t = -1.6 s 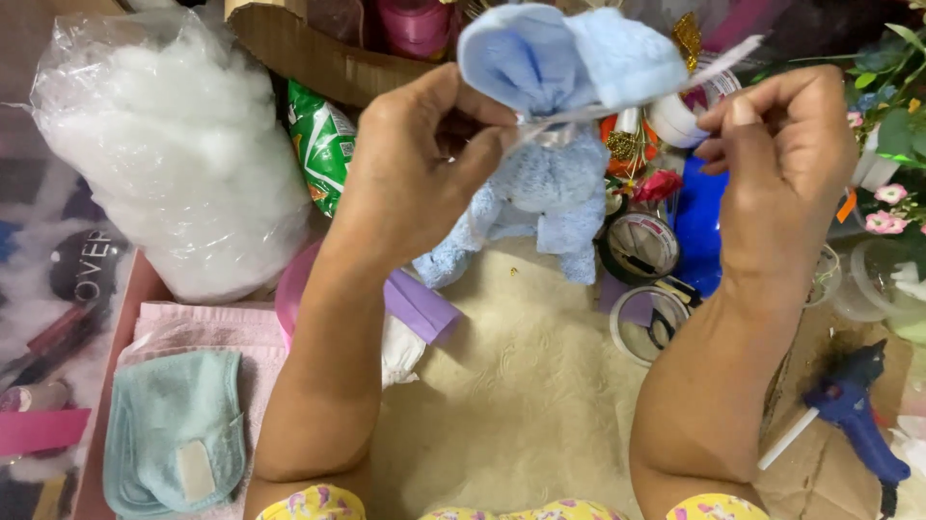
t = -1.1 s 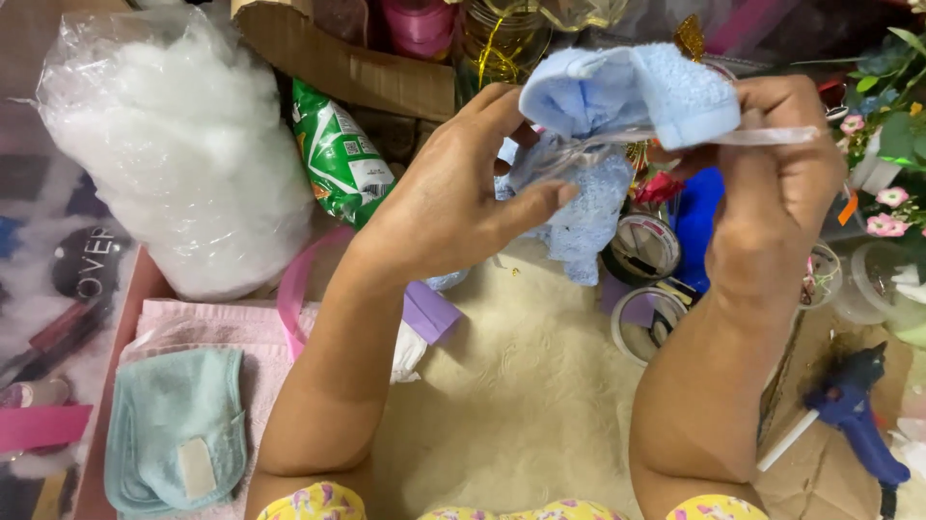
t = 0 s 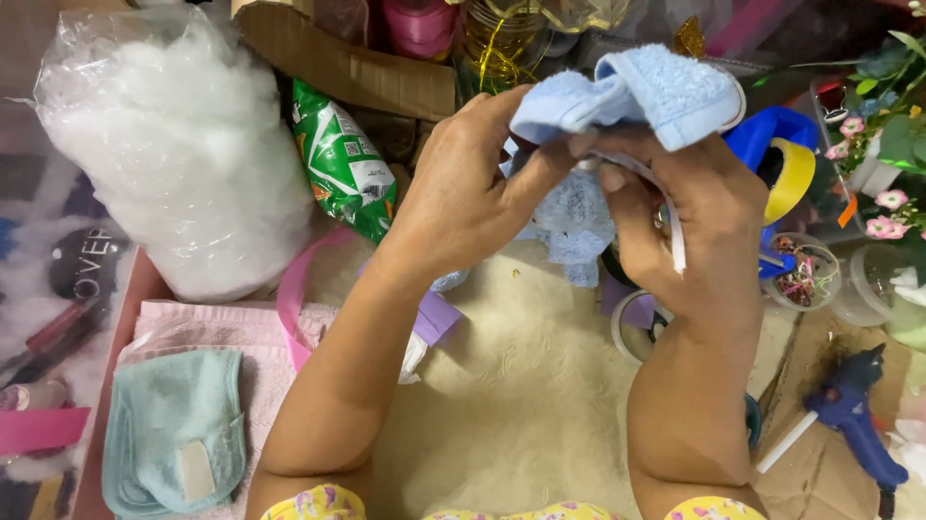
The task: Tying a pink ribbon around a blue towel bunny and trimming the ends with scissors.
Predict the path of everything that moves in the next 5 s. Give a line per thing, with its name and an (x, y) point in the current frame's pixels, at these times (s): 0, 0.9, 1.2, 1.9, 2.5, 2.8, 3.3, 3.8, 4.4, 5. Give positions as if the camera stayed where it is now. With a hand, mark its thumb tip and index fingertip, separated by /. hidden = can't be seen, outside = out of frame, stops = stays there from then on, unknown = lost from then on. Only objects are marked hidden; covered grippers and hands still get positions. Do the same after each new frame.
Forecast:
blue towel bunny: (572, 181) (592, 183) (597, 205) (608, 204) (583, 190) (583, 176) (579, 161) (567, 154) (596, 110) (564, 156)
thin pale pink ribbon: (615, 160) (614, 200) (619, 225) (629, 232) (590, 171) (597, 160) (588, 110) (581, 123) (574, 107) (566, 93)
left hand: (586, 140)/(560, 148) (579, 151)/(559, 153) (599, 168)/(571, 173) (618, 204)/(597, 174) (589, 134)/(563, 114) (583, 194)/(563, 116) (565, 109)/(538, 110) (548, 95)/(541, 115) (544, 113)/(568, 128) (536, 131)/(556, 60)
right hand: (619, 167)/(604, 141) (673, 161)/(740, 88) (735, 193)/(711, 176) (857, 120)/(776, 124) (662, 158)/(676, 108) (663, 125)/(671, 115) (659, 126)/(669, 127) (582, 156)/(602, 128) (565, 180)/(593, 146) (648, 152)/(638, 177)

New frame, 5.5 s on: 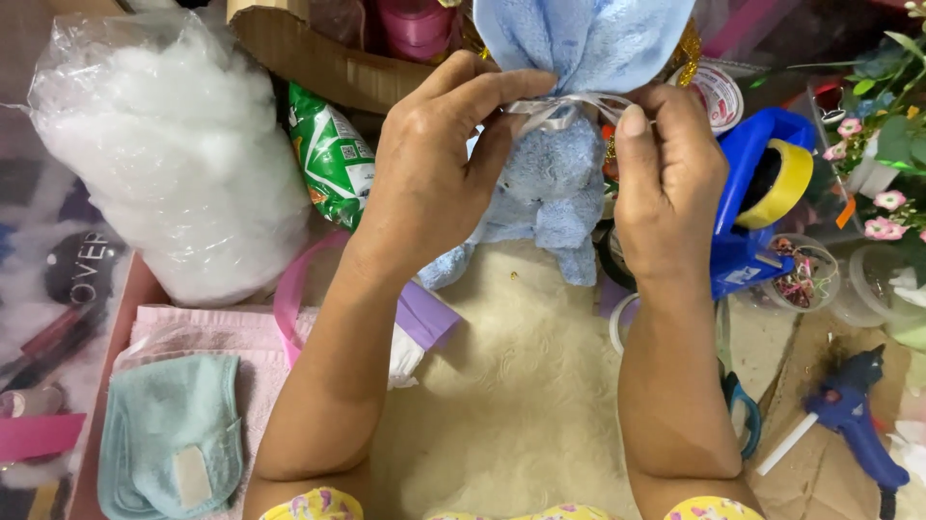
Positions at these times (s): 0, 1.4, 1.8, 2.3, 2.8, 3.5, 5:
blue towel bunny: (554, 159) (551, 163) (553, 163) (553, 167) (551, 150) (551, 137) (518, 184)
thin pale pink ribbon: (564, 105) (559, 114) (560, 109) (565, 110) (555, 96) (563, 64) (514, 138)
left hand: (510, 116)/(550, 79) (505, 112)/(522, 99) (499, 98)/(507, 95) (500, 94)/(510, 89) (564, 150)/(505, 74) (575, 187)/(501, 53) (555, 25)/(511, 47)
right hand: (631, 114)/(618, 115) (624, 128)/(602, 118) (632, 128)/(610, 127) (642, 118)/(618, 123) (667, 99)/(637, 97) (660, 126)/(644, 87) (574, 140)/(571, 120)

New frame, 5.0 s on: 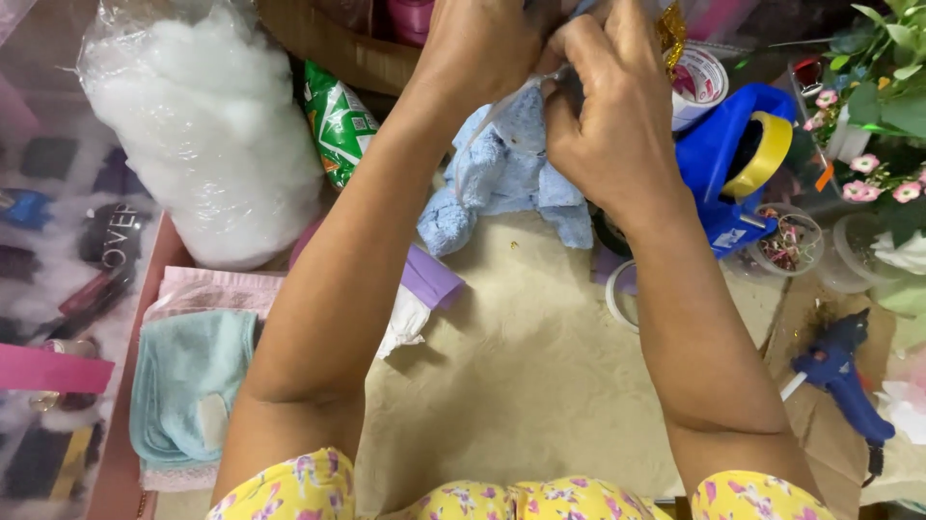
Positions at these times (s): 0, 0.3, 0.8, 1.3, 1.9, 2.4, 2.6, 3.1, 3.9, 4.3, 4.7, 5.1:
blue towel bunny: (514, 142) (514, 139) (524, 136) (524, 136) (517, 141) (527, 131) (535, 129) (534, 131) (531, 143) (547, 122) (554, 123) (547, 128)
thin pale pink ribbon: (509, 98) (519, 83) (534, 58) (553, 56) (557, 58) (548, 51) (549, 54) (554, 60) (556, 84) (543, 66) stops
left hand: outside/(506, 18) (537, 3)/(514, 6) (512, 71)/(538, 24) (519, 53)/(521, 54) (517, 50)/(529, 55) (512, 61)/(526, 54) (523, 64)/(545, 17) (530, 41)/(543, 43) (521, 94)/(516, 43) (508, 82)/(498, 39) (509, 89)/(492, 61) (520, 83)/(508, 78)
right hand: (561, 90)/(557, 69) (562, 81)/(557, 62) (560, 80)/(548, 40) (553, 72)/(566, 45) (554, 67)/(573, 54) (555, 75)/(566, 42) (567, 75)/(568, 38) (567, 71)/(561, 48) (577, 142)/(557, 134) (639, 231)/(628, 196) (779, 276)/(779, 243) (624, 77)/(610, 23)

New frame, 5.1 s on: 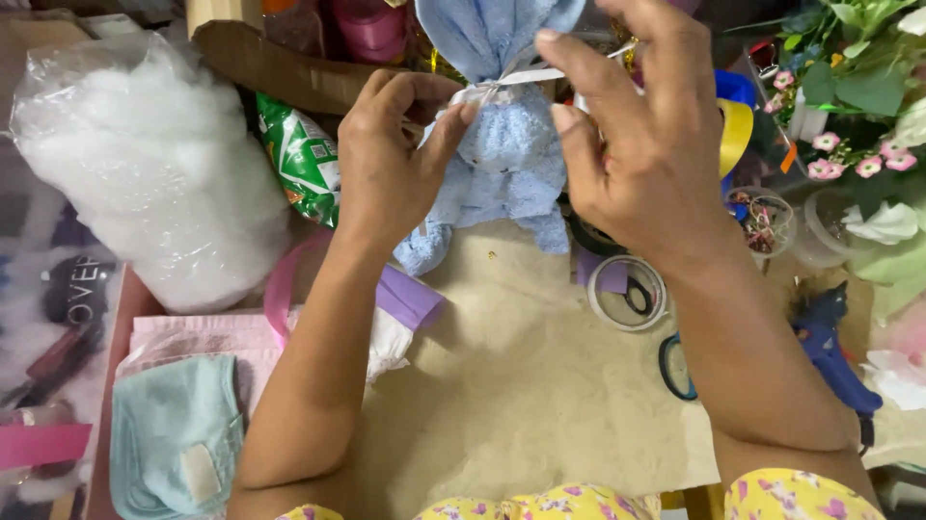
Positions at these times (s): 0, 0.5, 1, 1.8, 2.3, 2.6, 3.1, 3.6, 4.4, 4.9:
blue towel bunny: (503, 144) (489, 155) (507, 154) (497, 163) (489, 163) (489, 166) (493, 161) (498, 156) (507, 134) (531, 142)
thin pale pink ribbon: (492, 90) (493, 99) (502, 98) (513, 106) (502, 106) (484, 107) (488, 102) (492, 99) (498, 75) (515, 82)
left hand: (470, 102)/(459, 97) (476, 94)/(470, 106) (492, 105)/(490, 86) (476, 102)/(481, 114) (466, 105)/(482, 97) (473, 126)/(486, 83) (469, 126)/(481, 76) (468, 128)/(482, 81) (474, 123)/(470, 72) (489, 103)/(503, 74)
right hand: (571, 91)/(549, 41) (534, 99)/(531, 104) (532, 103)/(521, 88) (515, 112)/(514, 99) (511, 110)/(515, 103) (518, 103)/(514, 99) (521, 100)/(523, 101) (519, 92)/(531, 94) (630, 177)/(630, 139) (698, 360)/(699, 340)

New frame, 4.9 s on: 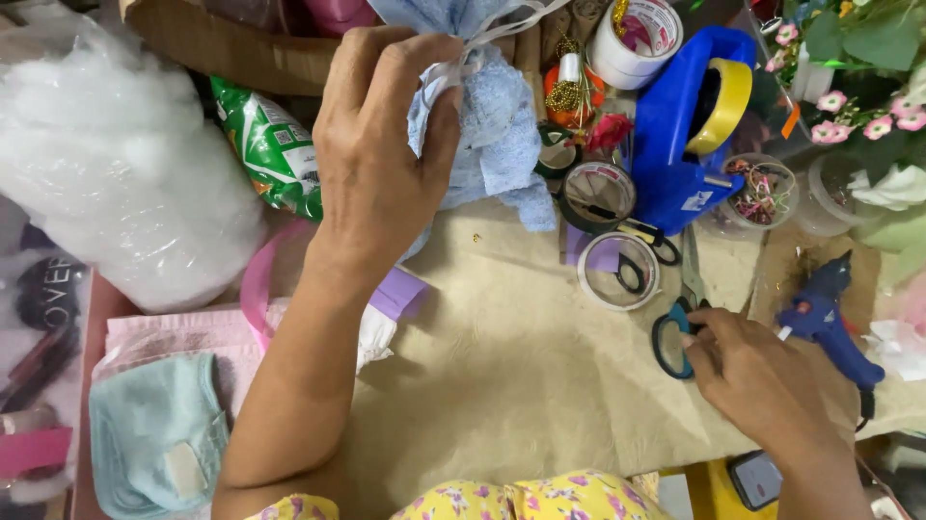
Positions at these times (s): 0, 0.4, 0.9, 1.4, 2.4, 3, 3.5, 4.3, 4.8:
blue towel bunny: (489, 123) (491, 122) (498, 125) (495, 164) (491, 117) (479, 115) (475, 113) (458, 122) (458, 122)
thin pale pink ribbon: (466, 55) (459, 54) (474, 75) (491, 160) (472, 46) (477, 52) (477, 47) (467, 50) (467, 50)
left hand: (440, 81)/(450, 47) (453, 84)/(427, 70) (484, 119)/(476, 91) (476, 47)/outside (473, 95)/(420, 86) (418, 74)/(412, 93) (414, 85)/(419, 105) (345, 108)/(345, 109) (537, 260)/(532, 215)
right hand: (690, 341)/(693, 320) (649, 256)/(643, 227) (485, 59)/(527, 92) (510, 72)/(507, 69) (516, 54)/(510, 19) (538, 37)/(542, 40) (535, 19)/(540, 39) (675, 207)/(658, 171) (678, 345)/(700, 301)

